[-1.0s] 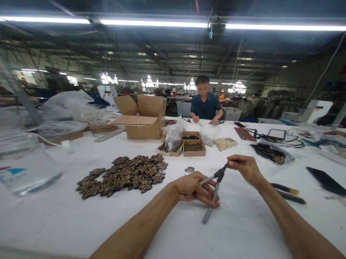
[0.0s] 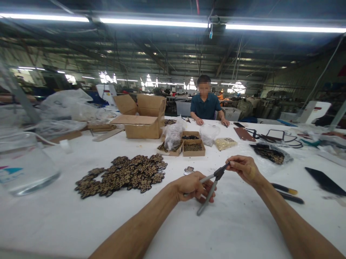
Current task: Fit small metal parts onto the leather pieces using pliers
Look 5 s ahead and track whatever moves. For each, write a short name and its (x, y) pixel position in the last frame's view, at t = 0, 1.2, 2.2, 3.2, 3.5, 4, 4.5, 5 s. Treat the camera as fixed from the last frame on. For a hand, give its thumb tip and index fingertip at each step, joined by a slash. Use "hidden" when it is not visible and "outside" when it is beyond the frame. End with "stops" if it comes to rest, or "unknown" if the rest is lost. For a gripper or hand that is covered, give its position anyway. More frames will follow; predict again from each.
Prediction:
left hand: (199, 197)/(215, 192) (199, 198)/(215, 198) (202, 196)/(225, 198) stops

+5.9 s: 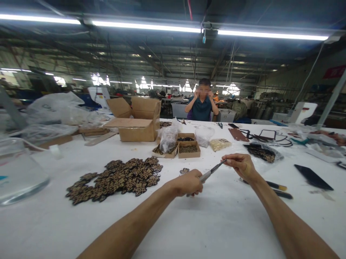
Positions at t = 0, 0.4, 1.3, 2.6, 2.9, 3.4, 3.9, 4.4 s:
grey metal pliers: (208, 173) (207, 179) stops
small metal ring: (223, 161) (220, 171) stops
left hand: (200, 193)/(204, 186) (199, 196)/(200, 186) (198, 198)/(199, 182) (198, 196)/(198, 183) (198, 197)/(199, 183) (199, 197)/(199, 183) (199, 197)/(199, 183) (197, 195)/(199, 179)
right hand: (227, 162)/(226, 157) (224, 171)/(221, 168) (225, 177)/(222, 174) stops

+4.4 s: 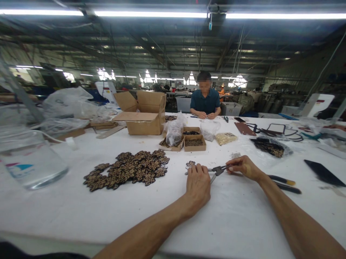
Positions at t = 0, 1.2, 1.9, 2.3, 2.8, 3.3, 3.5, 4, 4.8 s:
grey metal pliers: (215, 171) (207, 163) (202, 158) (204, 160) (207, 164) (210, 168) stops
small metal ring: hidden hidden hidden hidden hidden (232, 157) (228, 159) (226, 159) (225, 160)
left hand: (203, 186)/(204, 171) (198, 180)/(200, 172) (195, 174)/(197, 171) (197, 176)/(199, 172) (198, 178)/(200, 173) (199, 183)/(204, 176) (199, 183)/(204, 174) (199, 185)/(206, 175) (200, 187)/(205, 176)
right hand: (231, 170)/(227, 165) (224, 162)/(221, 160) (241, 162)/(241, 162) (240, 161)/(240, 162) (241, 161)/(241, 162) (233, 155)/(233, 157) (228, 158)/(229, 159) stops

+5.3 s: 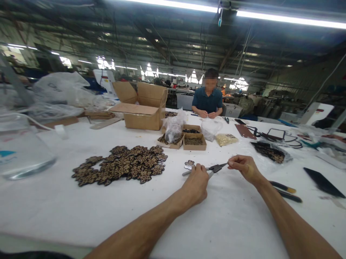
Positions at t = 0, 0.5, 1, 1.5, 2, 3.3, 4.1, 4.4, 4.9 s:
left hand: (201, 189)/(206, 177) (201, 188)/(207, 173) (202, 189)/(208, 172) (199, 186)/(207, 167) (199, 182)/(209, 162) (198, 185)/(208, 166) (200, 185)/(208, 166) (200, 185)/(209, 165) (197, 181)/(207, 164)
right hand: (230, 164)/(230, 162) (232, 163)/(233, 161) (234, 162)/(234, 162) (234, 162)/(234, 159) (235, 162)/(236, 157) (233, 163)/(231, 158) stops

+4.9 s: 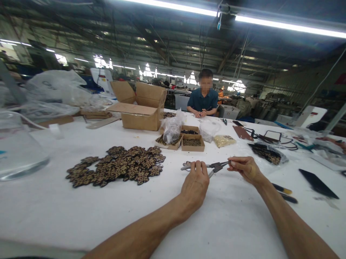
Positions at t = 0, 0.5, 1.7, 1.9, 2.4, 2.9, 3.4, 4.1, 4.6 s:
grey metal pliers: (214, 168) (214, 167) (213, 165) (214, 166) (214, 167) (213, 168) (213, 168) (212, 168) (206, 161)
left hand: (196, 182)/(205, 165) (197, 176)/(206, 161) (193, 180)/(196, 161) (194, 180)/(197, 163) (194, 184)/(197, 167) (195, 185)/(197, 168) (195, 185)/(198, 169) (194, 186)/(197, 167) (190, 180)/(191, 163)
right hand: (232, 164)/(230, 159) (233, 163)/(230, 159) (235, 161)/(233, 157) (234, 162)/(232, 157) (234, 164)/(232, 159) (234, 165)/(231, 160) (234, 165)/(231, 160) (235, 164)/(233, 160) (239, 163)/(239, 162)

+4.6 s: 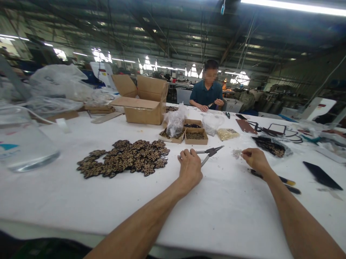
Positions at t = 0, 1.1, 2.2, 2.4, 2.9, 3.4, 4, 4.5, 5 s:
grey metal pliers: (209, 153) (210, 154) (210, 152) (209, 152) (210, 153) (214, 156) stops
small metal ring: hidden hidden hidden hidden hidden (234, 149) (232, 149) (228, 153) (227, 154)
left hand: (193, 171)/(194, 155) (195, 171)/(197, 157) (195, 169)/(197, 156) (195, 170)/(197, 157) (196, 171)/(198, 157) (197, 173)/(201, 160) (198, 173)/(201, 161) (199, 176)/(201, 154) (199, 176)/(200, 150)
right hand: (242, 155)/(241, 154) (244, 160)/(242, 159) (243, 159)/(243, 161) (244, 161)/(243, 162) (241, 159)/(241, 160) (237, 151)/(236, 150) (236, 151)/(235, 150) (232, 156)/(230, 150) (230, 154)/(229, 152)

